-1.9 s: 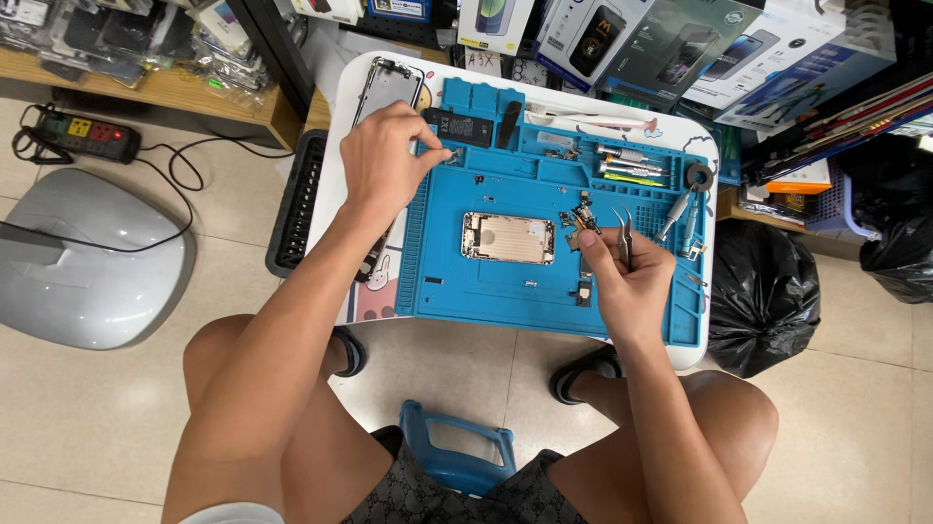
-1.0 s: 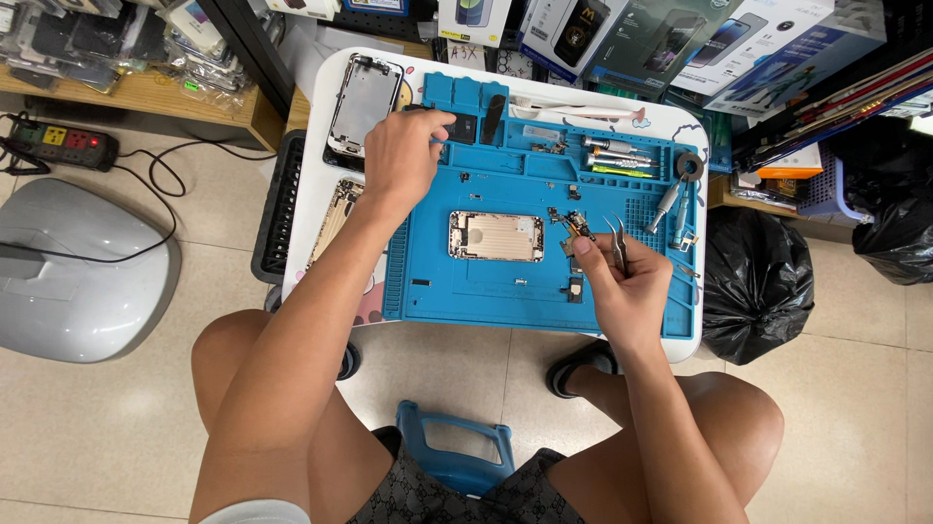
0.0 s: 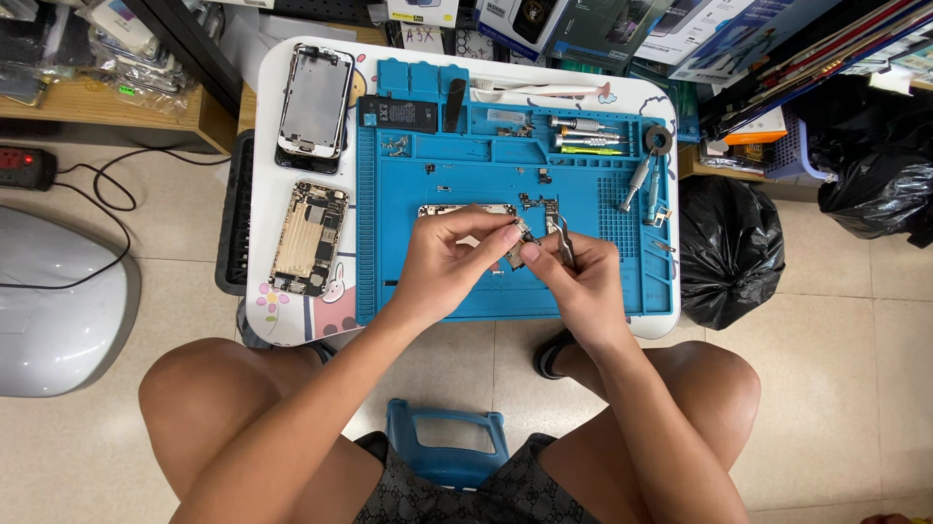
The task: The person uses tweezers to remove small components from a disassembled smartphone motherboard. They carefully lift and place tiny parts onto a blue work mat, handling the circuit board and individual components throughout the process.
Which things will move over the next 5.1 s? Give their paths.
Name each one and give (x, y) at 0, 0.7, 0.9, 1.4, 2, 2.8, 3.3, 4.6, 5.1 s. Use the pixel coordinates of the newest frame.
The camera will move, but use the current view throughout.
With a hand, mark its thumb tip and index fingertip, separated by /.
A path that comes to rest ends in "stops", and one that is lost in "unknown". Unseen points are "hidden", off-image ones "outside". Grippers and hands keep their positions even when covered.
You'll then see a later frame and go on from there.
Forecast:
curved metal tweezers: (566, 247) (556, 262) (556, 263) (538, 265) (530, 264) (536, 272) stops
small circuit board with flex cable: (519, 242) (512, 247) (511, 249) (500, 252) (505, 253) (501, 257) stops
left hand: (518, 233)/(523, 219) (508, 249)/(509, 236) (504, 250)/(505, 240) (498, 255)/(495, 246) (508, 256)/(503, 250) (500, 265)/(496, 256) (501, 263)/(498, 258) (497, 265)/(494, 261) (496, 266)/(493, 263)
right hand: (520, 247)/(522, 264) (534, 250)/(519, 240) (529, 256)/(523, 242) (524, 258)/(505, 235) (523, 263)/(510, 237) (516, 269)/(510, 251) (512, 266)/(505, 259) (505, 268)/(500, 262) (504, 267)/(500, 260)

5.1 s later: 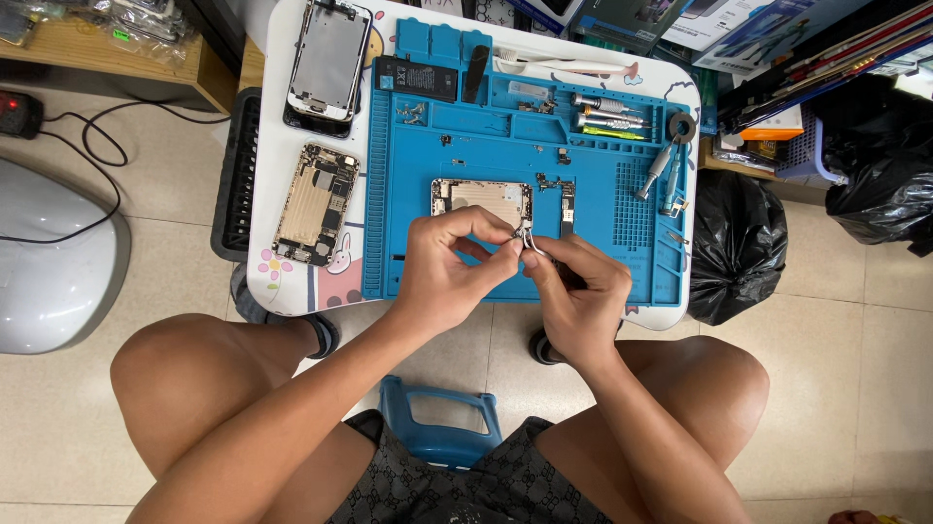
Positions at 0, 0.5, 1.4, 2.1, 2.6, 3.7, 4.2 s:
left hand: (519, 248)/(516, 245) (515, 246)/(516, 246) (515, 237)/(513, 237) (524, 241)/(536, 217) (524, 231)/(537, 226) (520, 227)/(532, 236) (516, 228)/(530, 219)
right hand: (527, 250)/(523, 242) (528, 250)/(526, 242) (522, 243)/(528, 234) (540, 248)/(537, 237) (545, 240)/(546, 238) (538, 240)/(541, 239) (536, 244)/(542, 240)

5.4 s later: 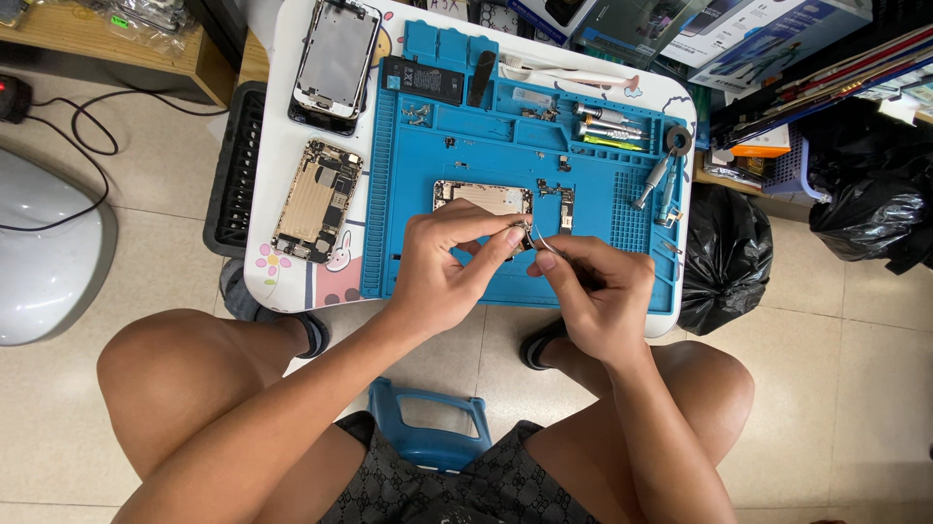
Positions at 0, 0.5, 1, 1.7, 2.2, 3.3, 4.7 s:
curved metal tweezers: (566, 259) (568, 257) (565, 260) (587, 256) (566, 252) (541, 247) (546, 250)
left hand: (517, 229)/(533, 212) (518, 235)/(534, 219) (508, 242)/(529, 240) (508, 226)/(522, 216) (512, 230)/(526, 222) (512, 235)/(526, 231) (509, 230)/(519, 230)
right hand: (543, 251)/(535, 248) (545, 248)/(535, 247) (536, 249)/(527, 250) (569, 238)/(570, 228) (551, 240)/(545, 230) (535, 243)/(536, 239) (536, 240)/(537, 232)

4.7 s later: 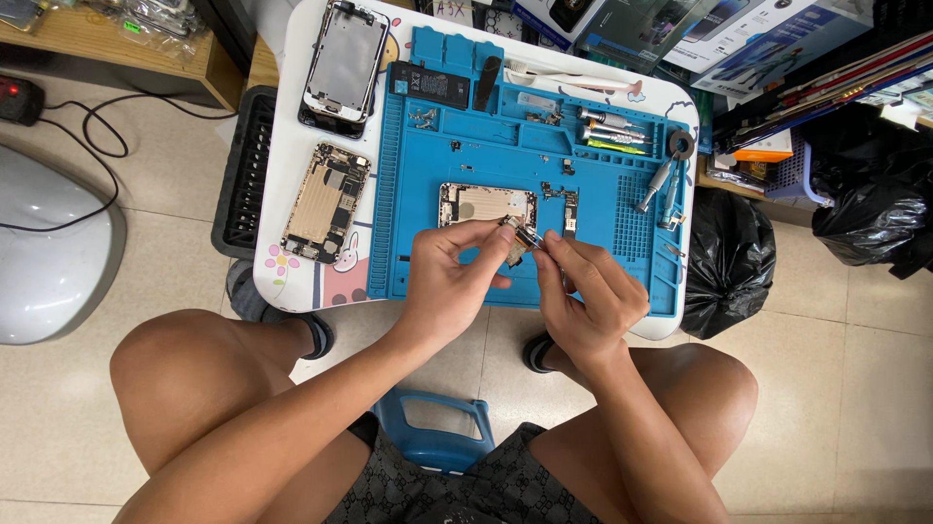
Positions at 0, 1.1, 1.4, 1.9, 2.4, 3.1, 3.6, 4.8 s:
small circuit board with flex cable: (519, 239) (522, 242) (521, 241) (520, 243) (522, 244) (524, 248) (524, 250) (528, 256)
left hand: (513, 234)/(523, 234) (514, 241)/(526, 241) (513, 241)/(524, 240) (517, 237)/(526, 235) (517, 237)/(527, 236) (516, 244)/(530, 248) (519, 246)/(533, 245) (524, 258)/(536, 260)
right hand: (540, 244)/(541, 236) (544, 242)/(542, 237) (539, 245)/(537, 239) (539, 242)/(540, 235) (544, 246)/(541, 237) (549, 252)/(547, 236) (551, 254)/(547, 240) (559, 260)/(557, 248)

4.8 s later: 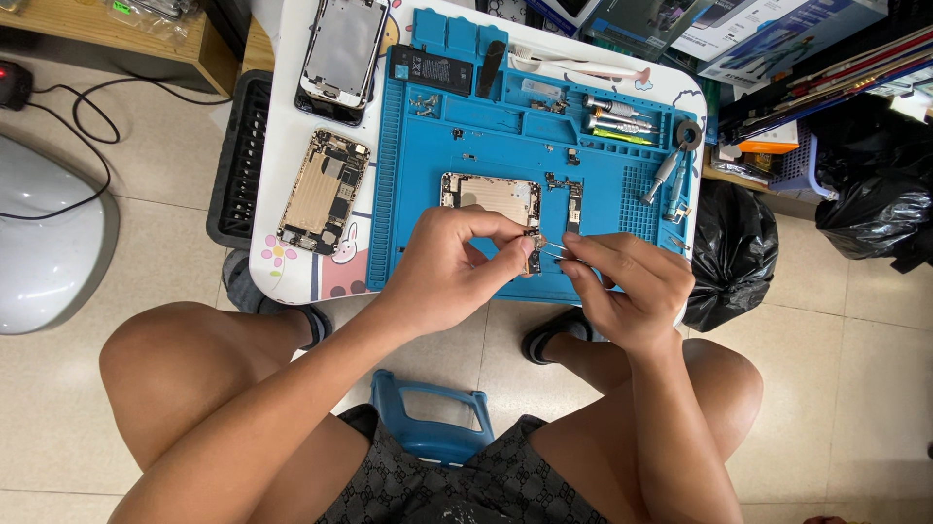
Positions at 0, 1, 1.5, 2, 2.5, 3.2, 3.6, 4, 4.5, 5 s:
small circuit board with flex cable: (534, 249) (529, 248) (532, 248) (535, 251) (529, 238) (528, 235) (534, 233) (531, 235) (521, 224) (523, 228)
left hand: (530, 251)/(541, 253) (526, 248)/(535, 249) (528, 247)/(541, 248) (533, 251)/(549, 241) (523, 235)/(532, 234) (515, 234)/(530, 219) (527, 229)/(542, 212) (524, 233)/(541, 217) (512, 219)/(525, 205) (513, 223)/(523, 211)
right hand: (565, 253)/(563, 241) (570, 247)/(556, 240) (568, 247)/(558, 240) (570, 248)/(551, 250) (558, 246)/(553, 230) (555, 246)/(544, 235) (549, 251)/(543, 238) (537, 251)/(543, 243) (537, 244)/(541, 238) (540, 247)/(545, 236)

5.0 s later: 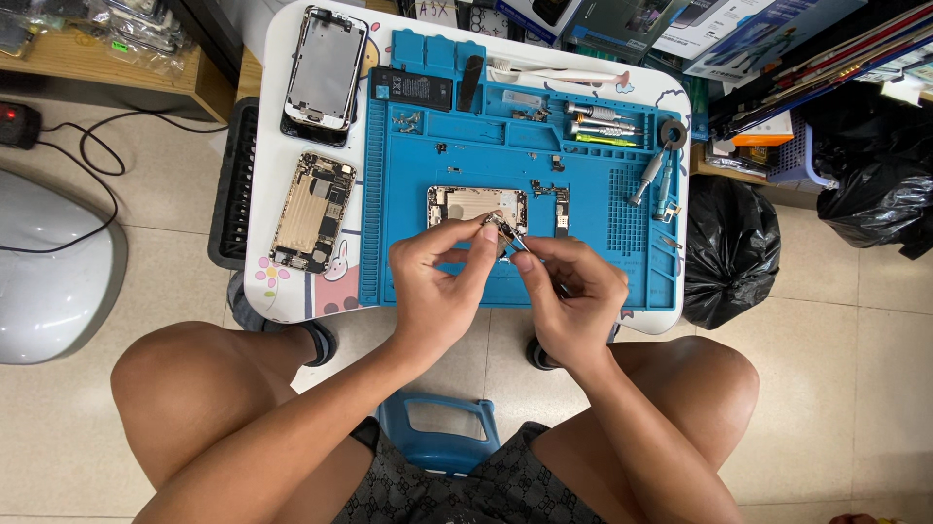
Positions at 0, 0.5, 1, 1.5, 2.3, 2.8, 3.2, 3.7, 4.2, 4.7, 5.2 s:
left hand: (491, 230)/(500, 219) (494, 234)/(502, 226) (499, 234)/(507, 229) (497, 233)/(507, 232) stops

